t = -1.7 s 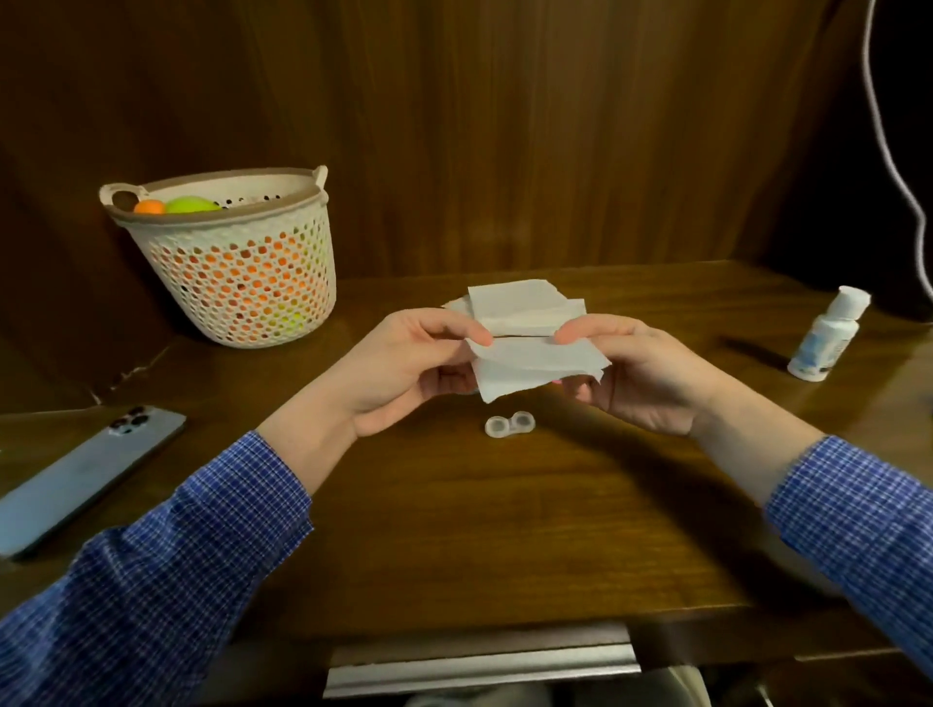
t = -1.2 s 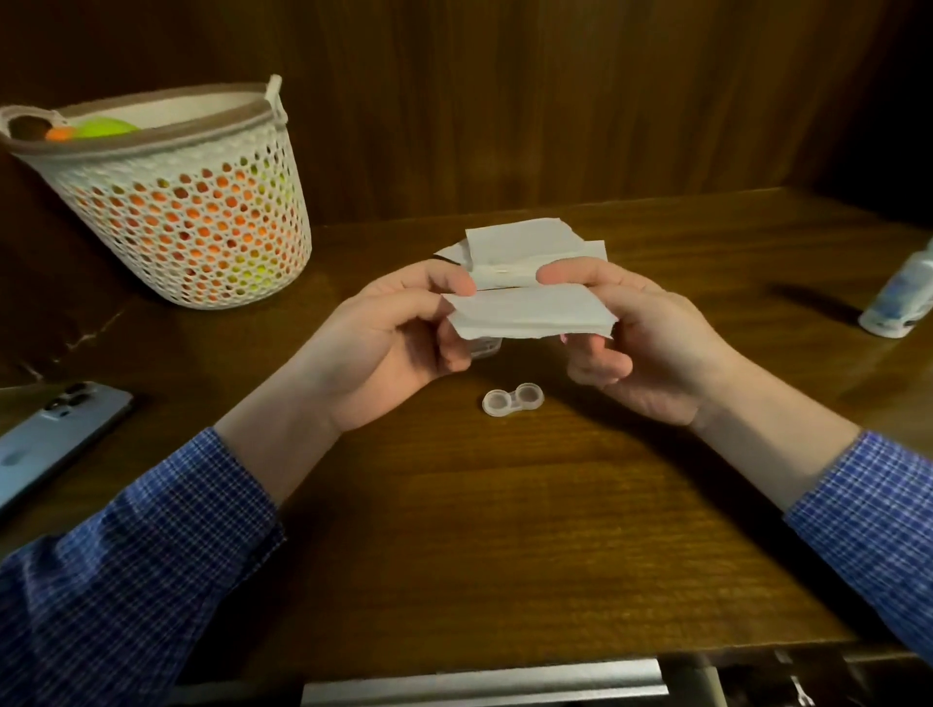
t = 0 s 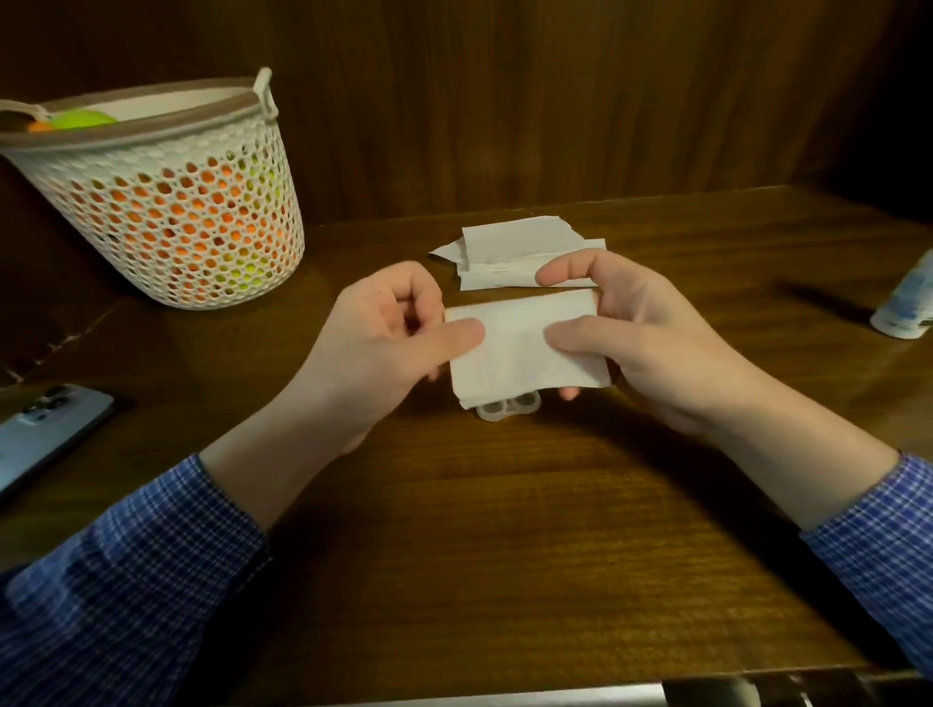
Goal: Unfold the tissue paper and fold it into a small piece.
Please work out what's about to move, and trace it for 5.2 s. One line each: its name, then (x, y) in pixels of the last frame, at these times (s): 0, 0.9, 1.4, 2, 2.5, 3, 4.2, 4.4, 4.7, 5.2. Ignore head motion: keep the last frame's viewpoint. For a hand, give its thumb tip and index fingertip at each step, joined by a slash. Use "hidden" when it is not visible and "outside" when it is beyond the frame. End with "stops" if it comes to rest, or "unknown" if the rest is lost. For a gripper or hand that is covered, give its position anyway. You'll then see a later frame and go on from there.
white folded tissue: (525, 347) (524, 328) (535, 343) (527, 354) (518, 342) (517, 358) (528, 359) (528, 349) (582, 307) (549, 349)
left hand: (479, 327)/(451, 328) (491, 324)/(507, 301) (479, 339)/(502, 339) (507, 361)/(498, 354) (508, 359)/(507, 323) (500, 363)/(511, 340) (515, 379)/(525, 365) (526, 376)/(532, 380) (491, 378)/(492, 333) (508, 414)/(508, 386)
right hand: (540, 332)/(534, 281) (542, 330)/(502, 303) (558, 327)/(559, 327) (575, 336)/(549, 353) (530, 341)/(528, 310) (534, 352)/(516, 337) (543, 352)/(528, 322) (538, 343)/(521, 352) (574, 294)/(569, 300) (533, 358)/(526, 356)

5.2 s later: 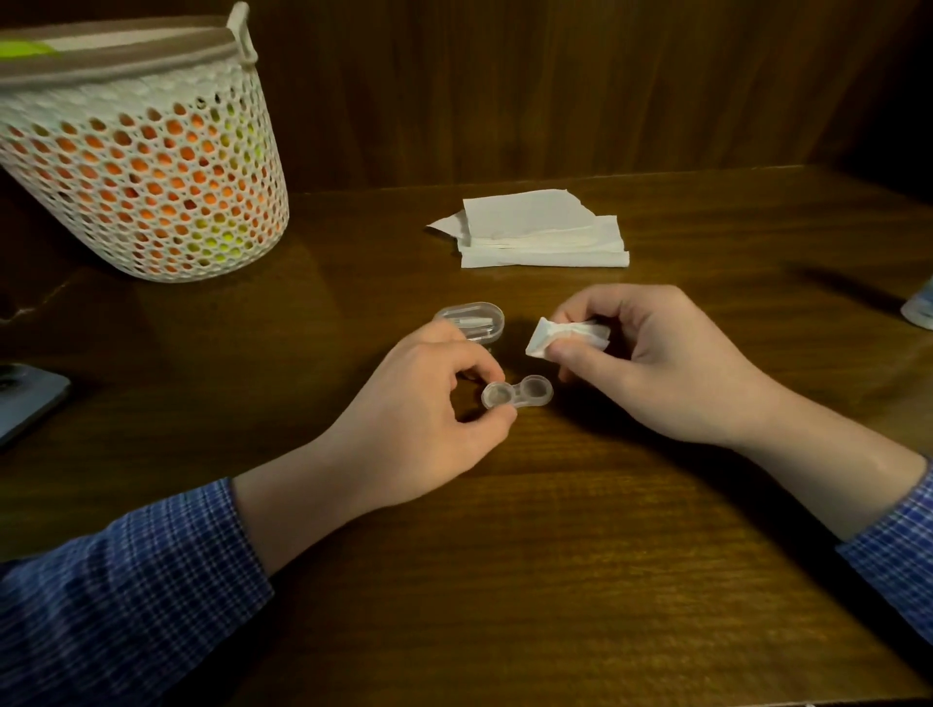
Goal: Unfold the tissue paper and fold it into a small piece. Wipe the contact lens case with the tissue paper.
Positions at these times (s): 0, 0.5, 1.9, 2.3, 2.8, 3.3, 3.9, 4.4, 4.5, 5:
white folded tissue: (566, 335) (580, 331) hidden hidden hidden hidden hidden (508, 441) stops
clear two-well contact lens case: (518, 394) (514, 404) hidden hidden outside outside outside hidden hidden (402, 393)
left hand: (517, 406)/(517, 374) (505, 414)/(510, 393) unknown

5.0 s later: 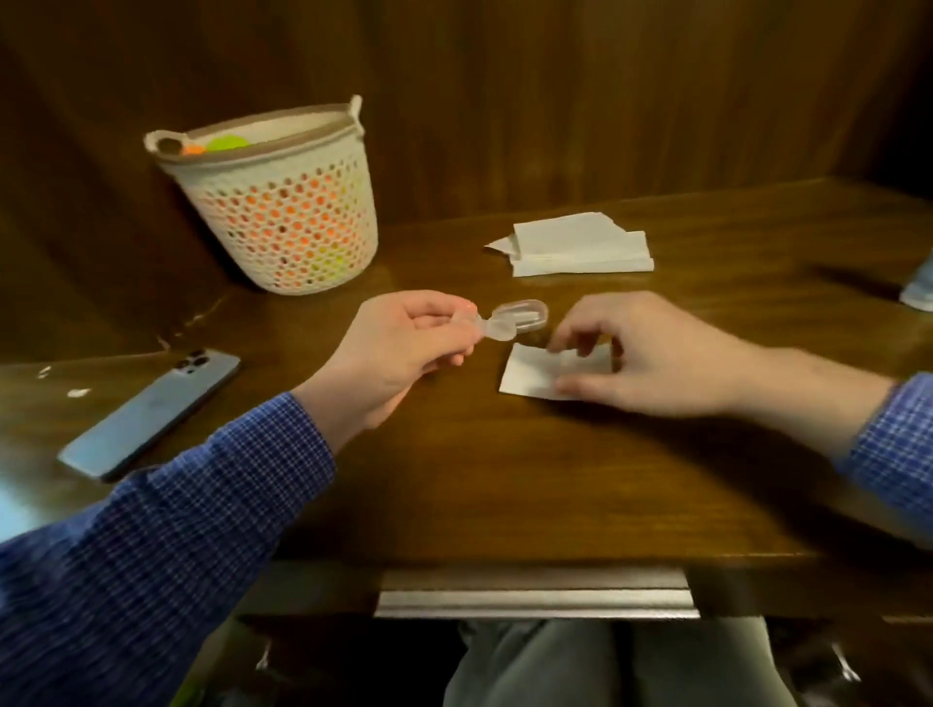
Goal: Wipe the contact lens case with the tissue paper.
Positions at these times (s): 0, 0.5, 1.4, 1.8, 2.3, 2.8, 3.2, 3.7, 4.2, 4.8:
white folded tissue: (548, 372) (569, 354) (583, 331) (591, 322) (625, 283) (604, 299) (597, 322) (597, 335) (601, 294) (602, 281)
clear two-well contact lens case: (485, 325) (533, 304) (553, 329) (570, 346) (552, 336) (550, 334) (540, 316) (548, 321) (545, 308) (557, 307)
left hand: (471, 334)/(478, 314) (518, 306)/(527, 290) (551, 333)/(555, 306) (560, 347)/(575, 319) (545, 339)/(555, 310) (542, 332)/(556, 320) (540, 313)/(560, 312) (545, 323)/(565, 318) (559, 330)/(574, 323) (571, 327)/(576, 310)
right hand: (548, 382)/(542, 358) (580, 379)/(567, 379) (583, 327)/(587, 289) (587, 305)/(579, 314) (600, 320)/(609, 267) (586, 325)/(572, 314) (580, 347)/(558, 330) (561, 363)/(554, 354) (576, 324)/(562, 340) (576, 315)/(579, 317)

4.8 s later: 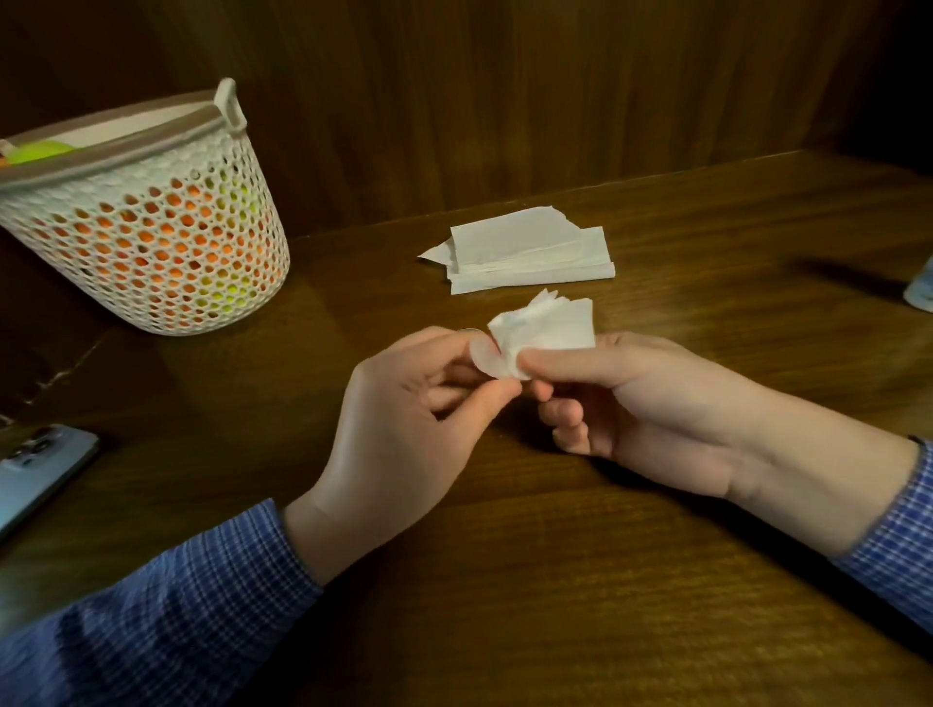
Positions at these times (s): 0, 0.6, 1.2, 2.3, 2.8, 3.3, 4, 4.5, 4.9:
white folded tissue: (541, 331) (563, 430) (555, 450) (568, 324) (548, 393) (554, 343) (551, 425) (561, 361) (567, 328)
clear two-well contact lens case: (490, 357) (493, 400) (498, 408) (490, 371) (483, 364) (490, 360) (494, 392) (494, 366) (491, 356)
left hand: (509, 383)/(516, 358) (506, 401)/(517, 431) (505, 410)/(521, 445) (488, 375)/(513, 392) (491, 370)/(524, 381) (496, 375)/(509, 386) (504, 388)/(526, 430) (499, 381)/(529, 388) (497, 383)/(506, 343)
right hand: (515, 368)/(519, 370) (537, 410)/(499, 388) (535, 450)/(499, 445) (540, 354)/(534, 364) (524, 409)/(494, 390) (526, 374)/(512, 369) (524, 428)/(498, 424) (517, 392)/(525, 412) (533, 347)/(512, 342)

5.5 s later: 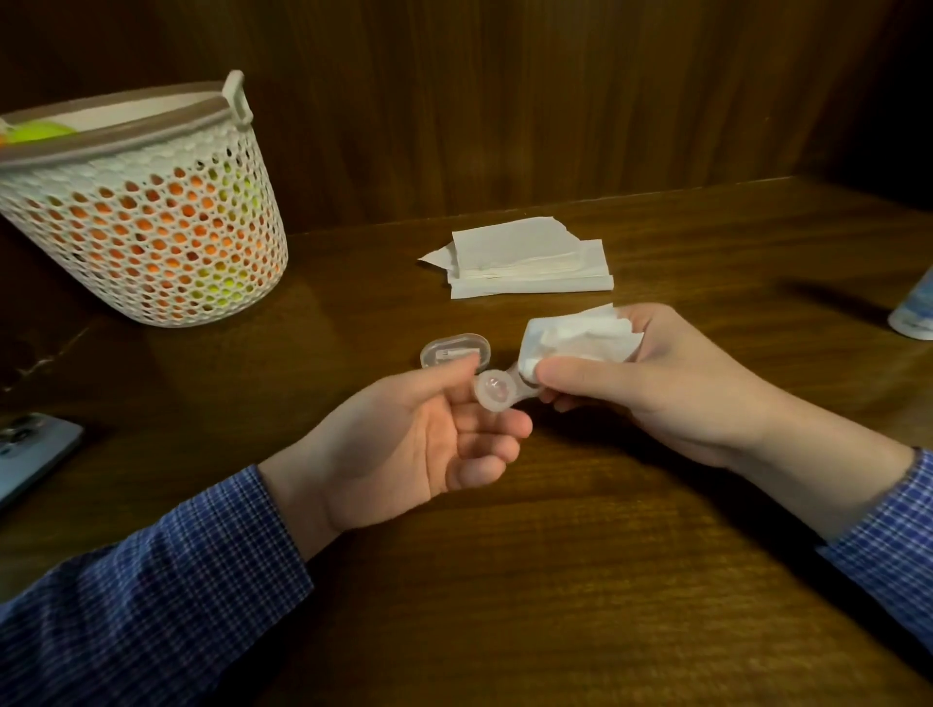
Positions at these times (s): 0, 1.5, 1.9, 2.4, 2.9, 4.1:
white folded tissue: (576, 340) (553, 395) (572, 336) (550, 421) (548, 455) (565, 370)
clear two-well contact lens case: (509, 386) (485, 372) (488, 385) (485, 373) (494, 412) (498, 393)
left hand: (485, 355)/(525, 399) (496, 394)/(530, 391) (507, 394)/(536, 396) (496, 388)/(535, 395) (502, 429)/(519, 444) (498, 405)/(528, 397)
right hand: (545, 370)/(534, 369) (521, 409)/(495, 409) (553, 370)/(530, 361) (528, 418)/(497, 402) (522, 458)/(497, 446) (526, 416)/(517, 400)

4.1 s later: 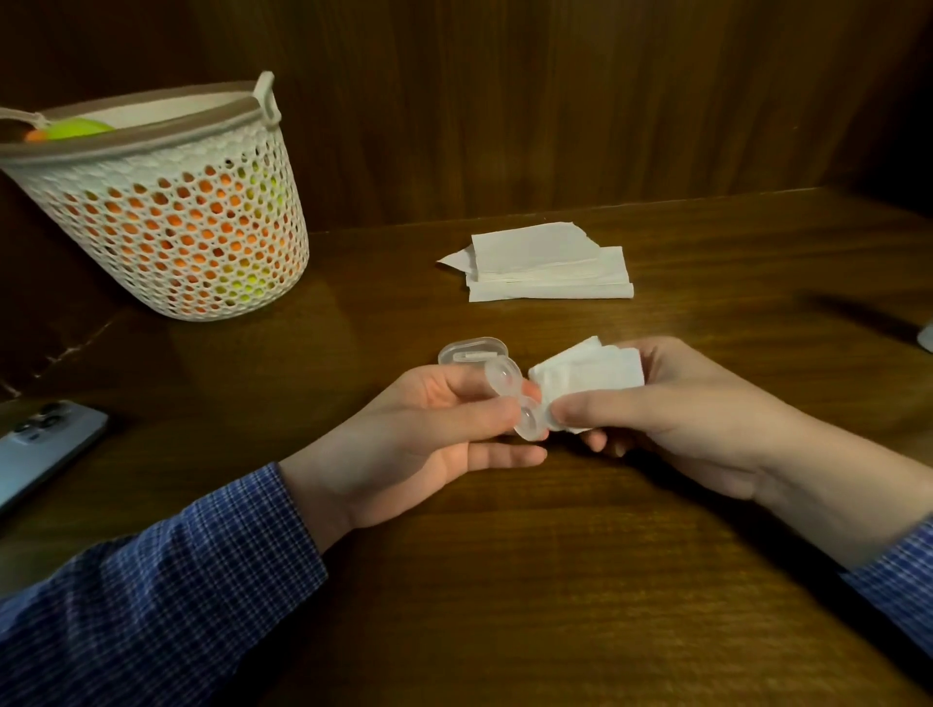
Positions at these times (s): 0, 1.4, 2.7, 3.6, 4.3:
white folded tissue: (586, 378) (564, 374) (554, 410) (557, 376) (565, 416)
clear two-well contact lens case: (518, 398) (485, 359) (502, 377) (518, 387) (514, 386)
left hand: (518, 410)/(548, 403) (490, 367)/(522, 363) (511, 384)/(543, 383) (517, 405)/(540, 392) (512, 402)/(541, 402)
right hand: (546, 423)/(536, 405) (568, 358)/(571, 361) (559, 401)/(533, 356) (550, 386)/(547, 384) (548, 419)/(522, 402)

